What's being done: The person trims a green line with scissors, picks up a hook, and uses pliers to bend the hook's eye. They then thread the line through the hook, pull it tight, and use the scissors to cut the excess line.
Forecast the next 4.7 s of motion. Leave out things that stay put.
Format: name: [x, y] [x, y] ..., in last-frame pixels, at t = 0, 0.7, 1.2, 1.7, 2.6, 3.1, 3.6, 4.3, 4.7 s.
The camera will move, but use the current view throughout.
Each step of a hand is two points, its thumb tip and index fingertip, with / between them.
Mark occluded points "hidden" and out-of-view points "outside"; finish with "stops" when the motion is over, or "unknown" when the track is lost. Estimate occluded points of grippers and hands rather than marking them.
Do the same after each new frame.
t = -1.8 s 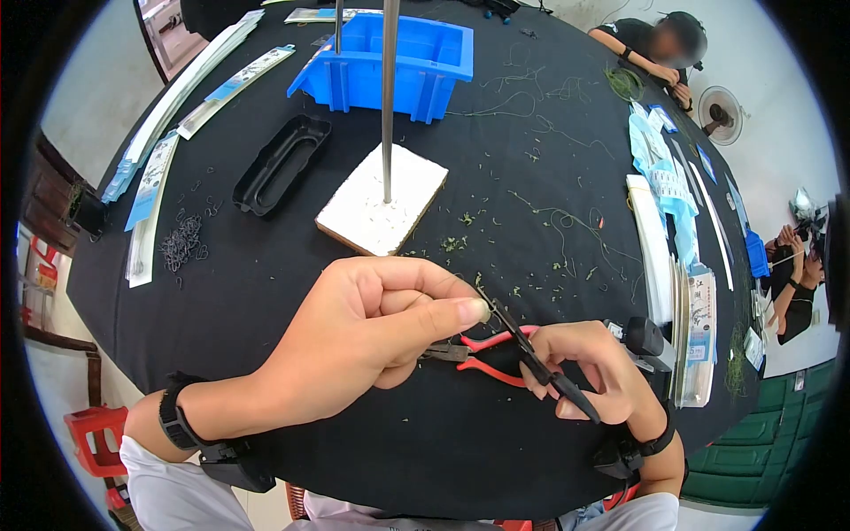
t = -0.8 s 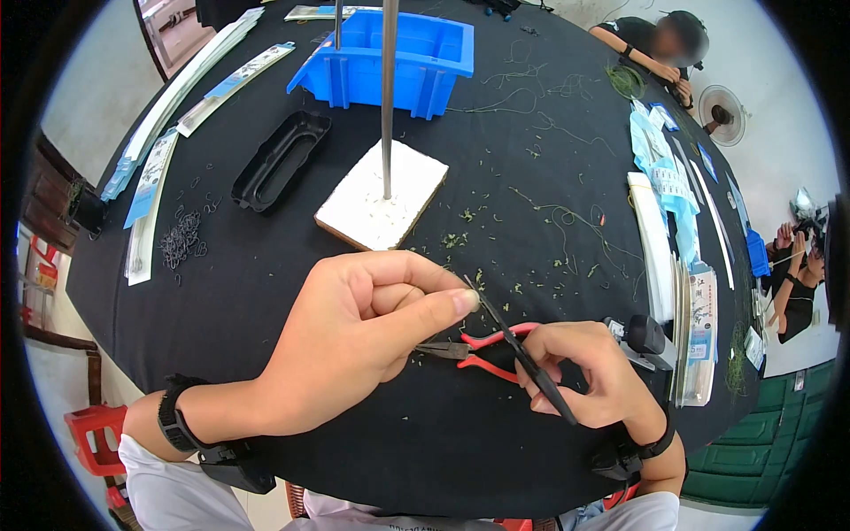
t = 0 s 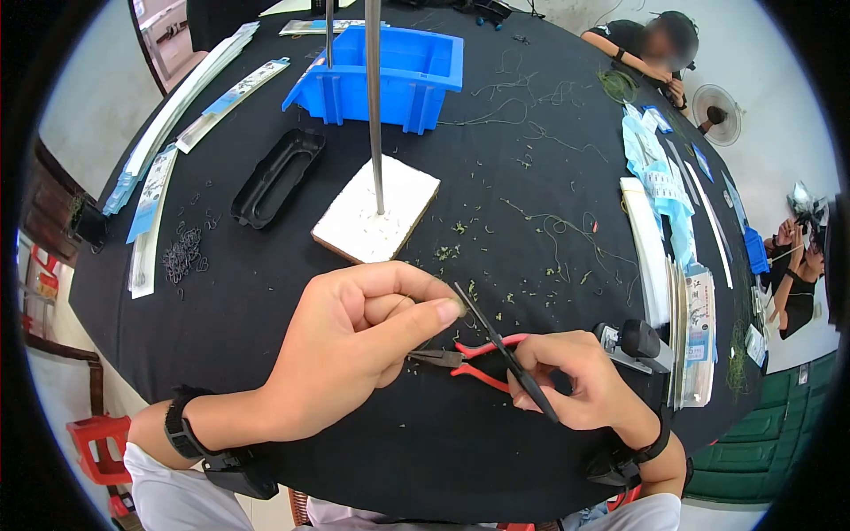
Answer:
black scissors: [513, 361] [512, 252] stops
green fishing line with hook: [462, 311] [483, 333] [494, 334] [489, 313] [330, 103] [362, 119] [380, 131] [423, 204] [407, 213]
left hand: [447, 308]/[448, 312] [464, 331]/[466, 330] [474, 314]/[480, 316] [358, 264]/[394, 304] [381, 368]/[405, 342] [394, 359]/[425, 336] [395, 358]/[418, 344] [421, 407]/[427, 391] [402, 377]/[412, 353]
right hand: [511, 400]/[530, 385] [498, 343]/[520, 295] [525, 342]/[519, 326] [578, 285]/[564, 270] unknown

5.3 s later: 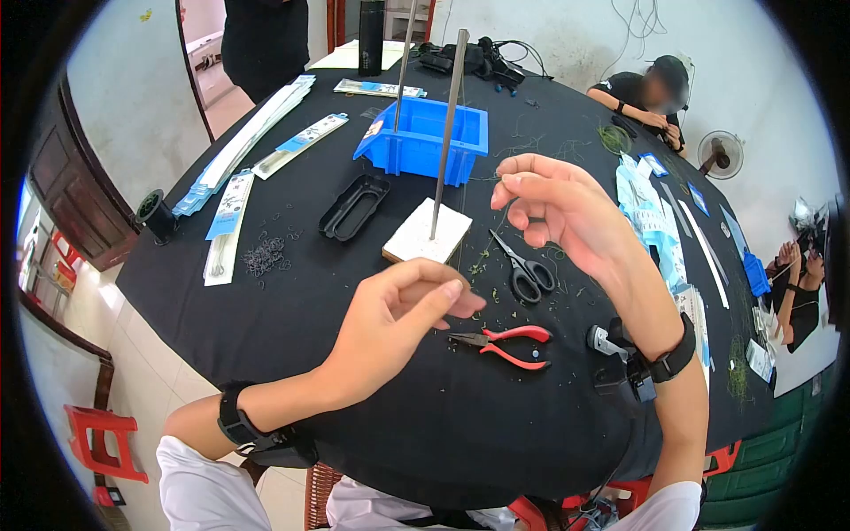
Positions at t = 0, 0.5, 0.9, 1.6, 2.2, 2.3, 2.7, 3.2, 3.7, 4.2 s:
green fishing line with hook: [486, 232] [474, 231] [489, 139] [466, 127] [471, 114] [473, 119] [471, 129] hidden hidden hidden
clear plastic sleeve: hidden hidden hidden hidden hidden hidden hidden hidden [637, 271] [655, 218]
left hand: [452, 281]/[464, 284] [470, 241]/[467, 235] [471, 244]/[464, 233] [454, 250]/[461, 255] [436, 31]/outside [446, 30]/[462, 11] [459, 29]/[457, 26] [636, 282]/[608, 273] [638, 276]/[627, 276] [669, 211]/[665, 213]
right hand: [511, 179]/[501, 179] [488, 242]/[484, 240] [503, 68]/[494, 76] [481, 38]/[477, 45] [482, 141]/[478, 149] [483, 156]/[477, 164] [474, 178]/[464, 201] [447, 185]/[437, 210] [456, 189]/[447, 229] [458, 176]/[444, 214]

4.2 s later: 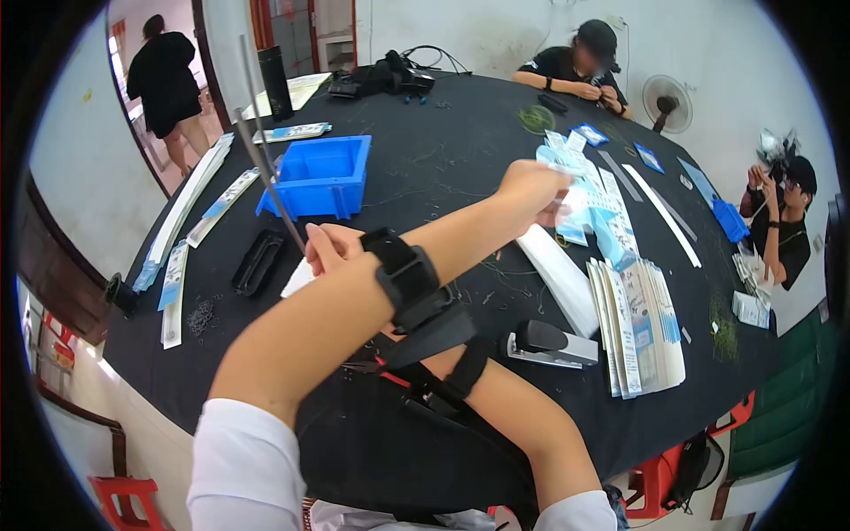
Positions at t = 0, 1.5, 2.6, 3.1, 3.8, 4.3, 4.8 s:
clear plastic sleeve: [555, 199] [211, 85] [215, 93] [219, 96] [221, 96] [233, 110] [264, 124]
left hand: [570, 187]/[568, 190] [224, 86]/[245, 90] [224, 86]/[241, 95] [225, 85]/[243, 92] [229, 96]/[248, 104] [254, 138]/[263, 143] [272, 173]/[283, 159]
right hand: [304, 223]/[305, 259] [303, 231]/[304, 266] [305, 232]/[302, 265] [303, 231]/[303, 266] [305, 232]/[304, 266] [310, 238]/[308, 266] [303, 245]/[302, 271]

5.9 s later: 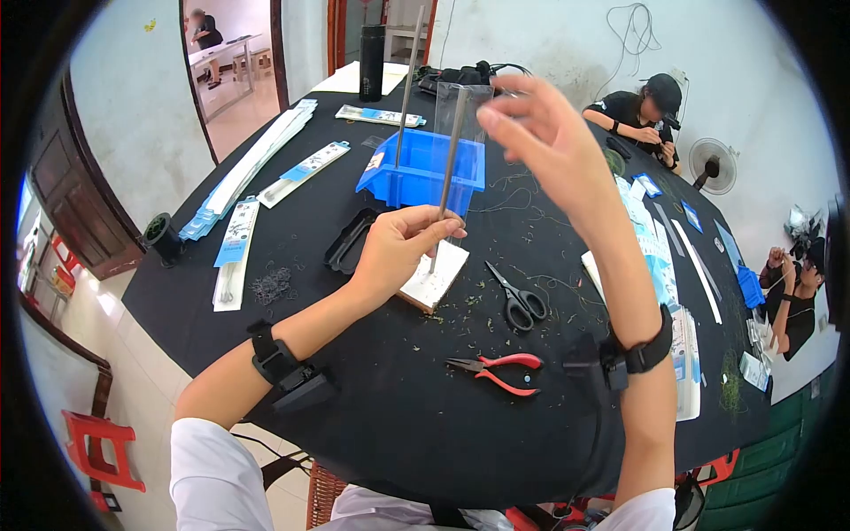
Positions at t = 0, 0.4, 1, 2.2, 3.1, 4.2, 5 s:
green fishing line with hook: [454, 166] [460, 156] [475, 78] [575, 207] [566, 170] [508, 324] [479, 354]
clear plastic sleeve: [456, 157] [462, 156] [467, 142] [291, 272] [294, 279] stops
left hand: [452, 221]/[460, 227] [451, 224]/[458, 227] [442, 208]/[426, 191] [269, 320]/[259, 294] [292, 323]/[293, 287] [471, 285]/[478, 297] [476, 343]/[475, 349]
right hand: [488, 110]/[493, 109] [473, 92]/[470, 91] [507, 39]/[504, 30] [573, 196]/[572, 198] [573, 151]/[572, 148] [523, 338]/[527, 316] [494, 353]/[493, 340]

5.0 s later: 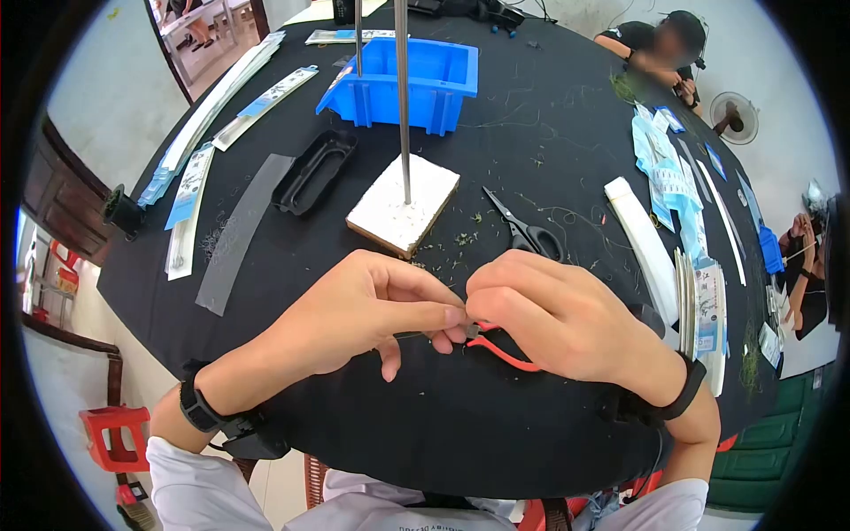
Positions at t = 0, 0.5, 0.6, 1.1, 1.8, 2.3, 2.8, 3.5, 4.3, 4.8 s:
red-handled pliers: [489, 341] [484, 337] [491, 332] [518, 266] [504, 282] [506, 284] [503, 289] [499, 289] [492, 288] [485, 289]
green fishing line with hook: [465, 328] [450, 274] [444, 263] [441, 259] [445, 263] [447, 266] [474, 313] [476, 319] [472, 323] [469, 323]
left hand: [461, 312]/[462, 316] [440, 269]/[447, 274] [431, 258]/[440, 262] [426, 256]/[432, 258] [430, 260]/[438, 264] [430, 266]/[439, 270] [457, 313]/[463, 313] [458, 325]/[464, 321] [453, 323]/[459, 322] [451, 324]/[456, 320]
right hand: [487, 328]/[485, 310] [498, 371]/[503, 326] [501, 365]/[512, 326] [520, 302]/[516, 272] [504, 308]/[513, 290] [503, 311]/[514, 293] [492, 317]/[494, 291] [493, 323]/[490, 303] [493, 326]/[488, 311] [484, 328]/[482, 313]

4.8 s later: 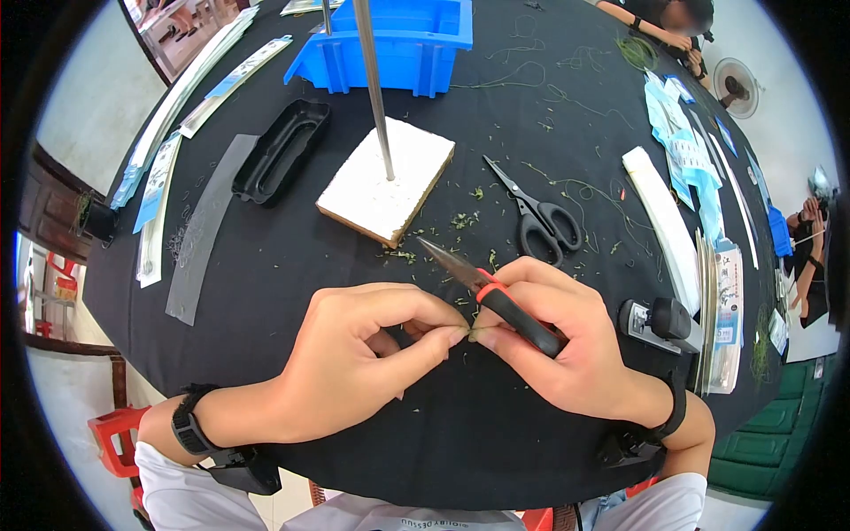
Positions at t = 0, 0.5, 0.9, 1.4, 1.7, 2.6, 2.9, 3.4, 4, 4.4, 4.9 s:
red-handled pliers: [489, 288] [492, 284] [501, 283] [517, 270] [505, 276] [508, 275] [501, 283] [505, 279] [511, 291] [513, 280] [499, 308]
green fishing line with hook: [470, 333] [471, 329] [471, 321] [447, 291] [424, 261] [423, 256] [429, 260] [432, 262] [435, 268] [423, 262] [435, 277]
left hand: [447, 336]/[453, 329] [446, 334]/[450, 327] [449, 330]/[454, 324] [427, 292]/[436, 292] [401, 258]/[414, 265] [400, 257]/[416, 261] [406, 260]/[422, 265] [407, 260]/[423, 265] [412, 269]/[427, 273] [400, 265]/[414, 265] [412, 286]/[422, 282]
right hand: [488, 338]/[486, 321] [493, 335]/[489, 323] [492, 326]/[490, 305] [512, 305]/[501, 278] [500, 322]/[496, 283] [503, 312]/[504, 278] [503, 317]/[509, 286] [503, 314]/[512, 280] [499, 321]/[509, 304] [500, 322]/[492, 299] [494, 349]/[492, 323]

